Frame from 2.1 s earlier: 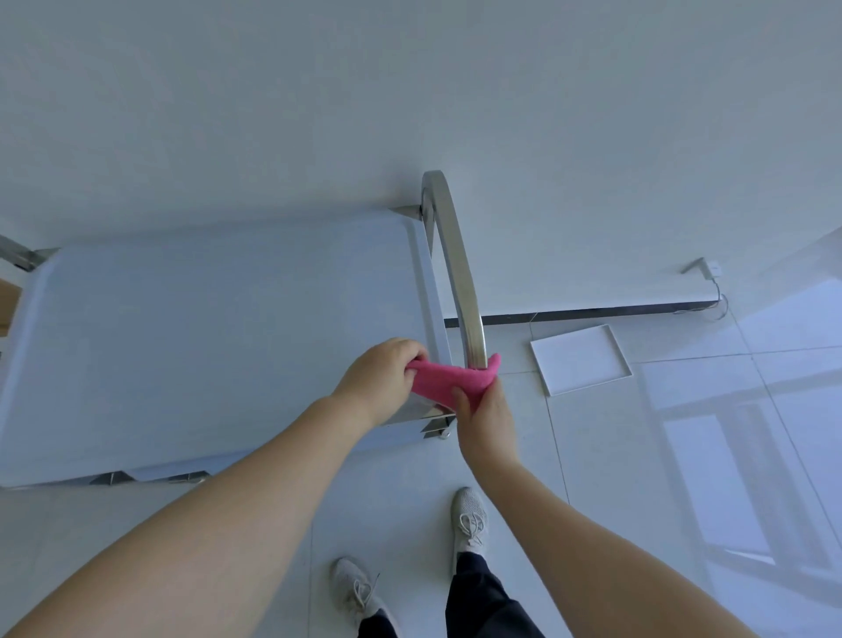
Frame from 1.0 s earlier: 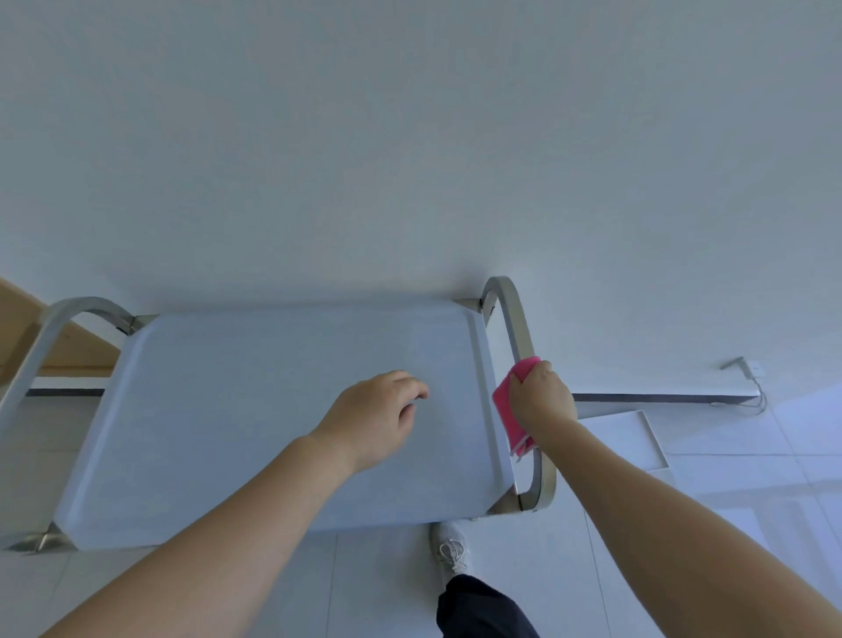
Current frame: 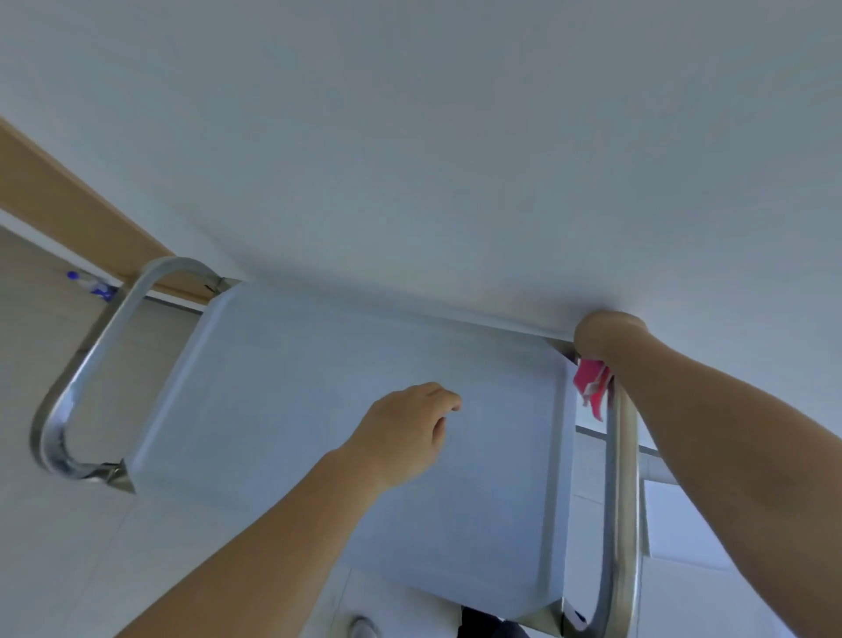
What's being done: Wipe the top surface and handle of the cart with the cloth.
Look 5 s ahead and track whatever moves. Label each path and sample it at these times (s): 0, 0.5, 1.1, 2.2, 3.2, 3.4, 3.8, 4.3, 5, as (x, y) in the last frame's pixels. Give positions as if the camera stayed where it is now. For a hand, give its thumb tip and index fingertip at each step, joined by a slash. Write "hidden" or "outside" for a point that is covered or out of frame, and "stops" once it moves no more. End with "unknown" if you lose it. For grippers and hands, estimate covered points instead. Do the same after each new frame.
pink cleaning cloth: (592, 381) (499, 333) (48, 517) (57, 295) (185, 291) (173, 291) (160, 281) (104, 353) (60, 423)
left hand: (442, 411)/(459, 400) (360, 414)/(379, 398) (11, 469)/(42, 454) (1, 261)/(15, 261) (188, 286)/(179, 287) (178, 281)/(168, 284) (153, 305)/(141, 257) (102, 372)/(71, 327) (55, 433)/(36, 397)
right hand: (587, 361)/(594, 367) (496, 329)/(505, 332) (26, 504)/outside (88, 277)/(86, 287) (200, 284)/(212, 278) (194, 281)/(206, 277) (147, 283)/(159, 276) (90, 316)/(104, 310) (24, 447)/(47, 434)

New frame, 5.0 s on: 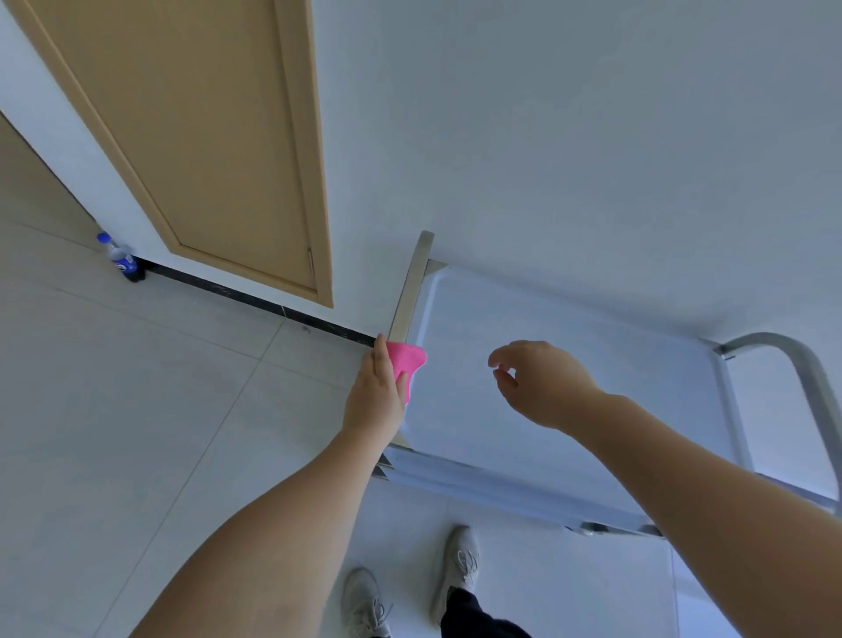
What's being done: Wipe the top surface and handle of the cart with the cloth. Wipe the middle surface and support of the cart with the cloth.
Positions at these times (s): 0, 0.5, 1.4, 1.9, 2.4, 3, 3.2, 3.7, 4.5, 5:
pink cleaning cloth: (407, 362) (394, 401) (390, 441) (636, 592) (624, 600) (565, 574) (570, 541) (621, 507) (591, 512) (599, 508)
left hand: (402, 371)/(376, 336) (391, 410)/(366, 382) (389, 451)/(383, 429) (657, 585)/(640, 556) (564, 583)/(563, 576) (530, 558)/(534, 552) (544, 528)/(550, 521) (599, 493)/(608, 491) (551, 504)/(550, 496) (551, 501)/(546, 501)
right hand: (500, 363)/(487, 358) (505, 413)/(492, 408) (555, 451)/(535, 441) (661, 555)/(647, 557) (689, 598)/(675, 593) (606, 580)/(596, 581) (612, 548)/(601, 547) (661, 525)/(649, 524) (580, 523)/(577, 496) (596, 509)/(591, 487)

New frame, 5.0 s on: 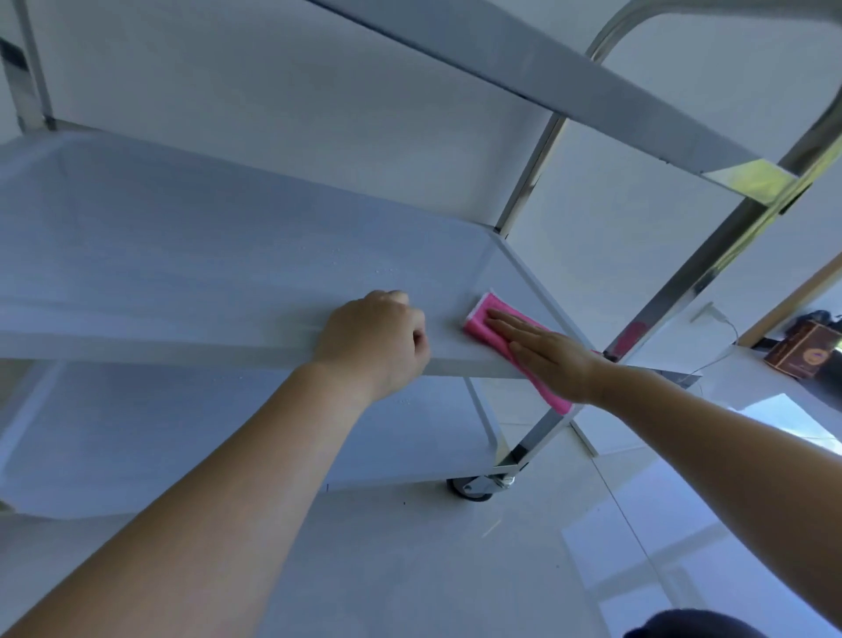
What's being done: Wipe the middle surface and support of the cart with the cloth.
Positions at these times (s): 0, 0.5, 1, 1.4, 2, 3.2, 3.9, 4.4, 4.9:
pink cleaning cloth: (510, 345) (533, 330) (508, 297) (500, 286) (465, 321) (470, 238) (452, 289) (458, 322) (430, 289)
left hand: (421, 330)/(411, 342) (418, 335)/(402, 345) (408, 322)/(394, 323) (382, 316)/(367, 322) (375, 316)/(356, 330) (396, 311)/(386, 319) (391, 317)/(379, 306) (384, 305)/(357, 299) (315, 300)/(300, 308)
right hand: (507, 344)/(486, 317) (532, 325)/(515, 300) (509, 292)/(498, 271) (500, 280)/(491, 265) (468, 325)/(447, 295) (468, 238)/(462, 222) (452, 290)/(433, 264) (464, 329)/(435, 300) (429, 292)/(404, 267)

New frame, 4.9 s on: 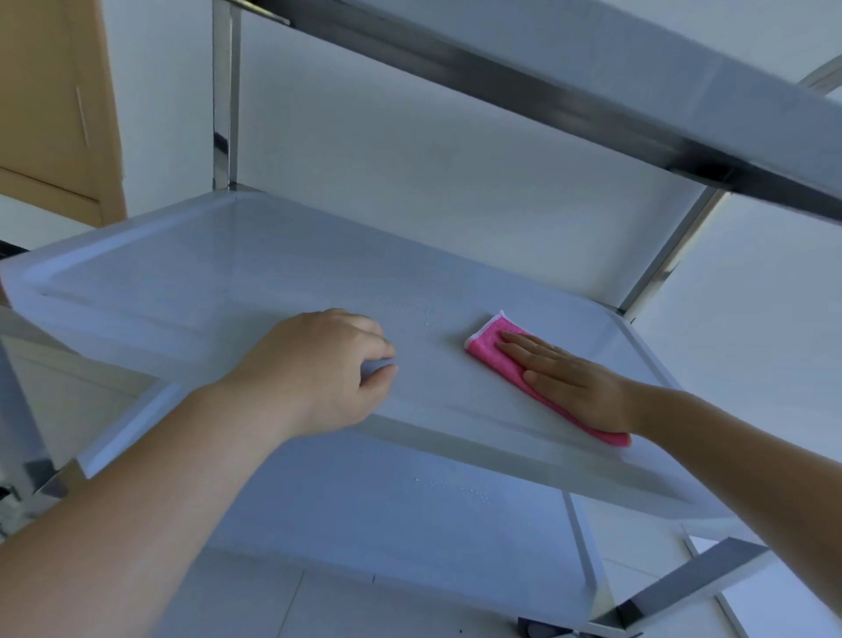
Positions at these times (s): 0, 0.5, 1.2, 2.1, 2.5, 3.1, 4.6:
pink cleaning cloth: (529, 370) (512, 301) (480, 312) (423, 398) (391, 375) (421, 281) (283, 351)
left hand: (391, 361)/(378, 366) (361, 350)/(352, 353) (324, 344)/(338, 342) (322, 341)/(342, 339) (259, 301)/(281, 286) (253, 316)/(261, 330) (149, 287)/(170, 297)
right hand: (527, 374)/(501, 339) (506, 295)/(501, 280) (479, 307)/(465, 288) (422, 405)/(390, 367) (385, 380)/(355, 342) (416, 274)/(410, 258) (286, 368)/(252, 319)

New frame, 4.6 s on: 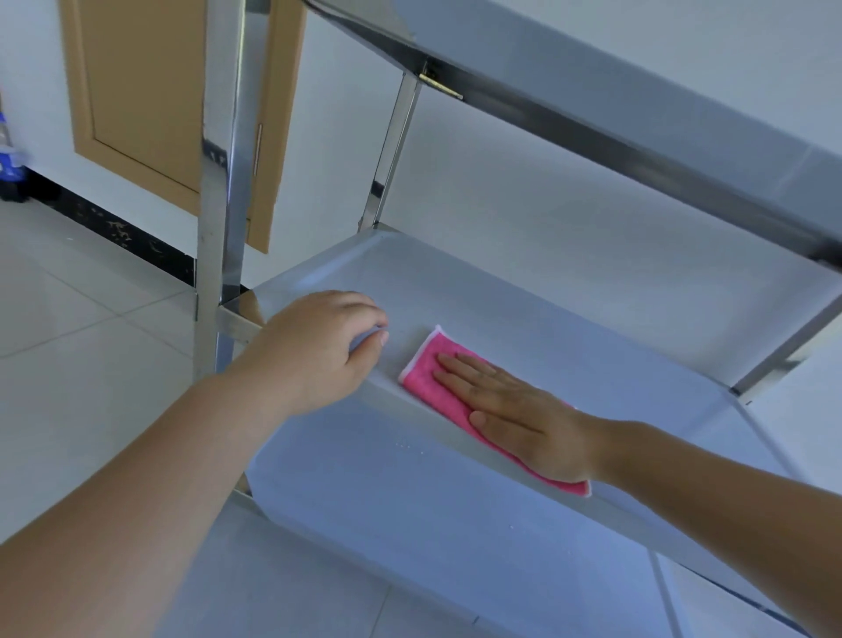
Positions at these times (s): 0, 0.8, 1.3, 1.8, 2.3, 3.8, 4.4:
pink cleaning cloth: (471, 397) (457, 312) (458, 281) (423, 299) (392, 345) (375, 251) (319, 314)
left hand: (384, 330)/(380, 335) (333, 346)/(352, 343) (337, 368)/(348, 338) (335, 371)/(338, 338) (321, 373)/(319, 344) (307, 362)/(318, 335) (305, 374)/(249, 388)
right hand: (475, 413)/(444, 363) (454, 309)/(440, 285) (449, 269)/(442, 258) (417, 295)/(405, 273) (388, 347)/(367, 312) (363, 245)/(350, 230) (316, 321)/(289, 288)

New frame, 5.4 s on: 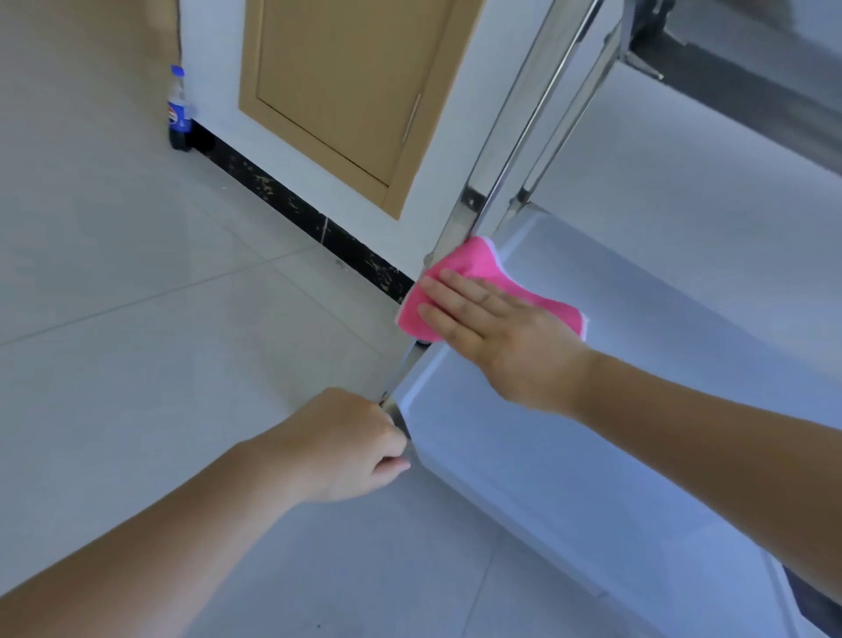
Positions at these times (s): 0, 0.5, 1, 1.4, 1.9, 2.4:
pink cleaning cloth: (474, 292) (532, 325) (590, 358) (672, 416) (802, 508) outside
left hand: (409, 448)/(366, 447) (456, 481)/(420, 488) (548, 524)/(505, 520) (633, 577)/(601, 559) outside/(707, 625) outside

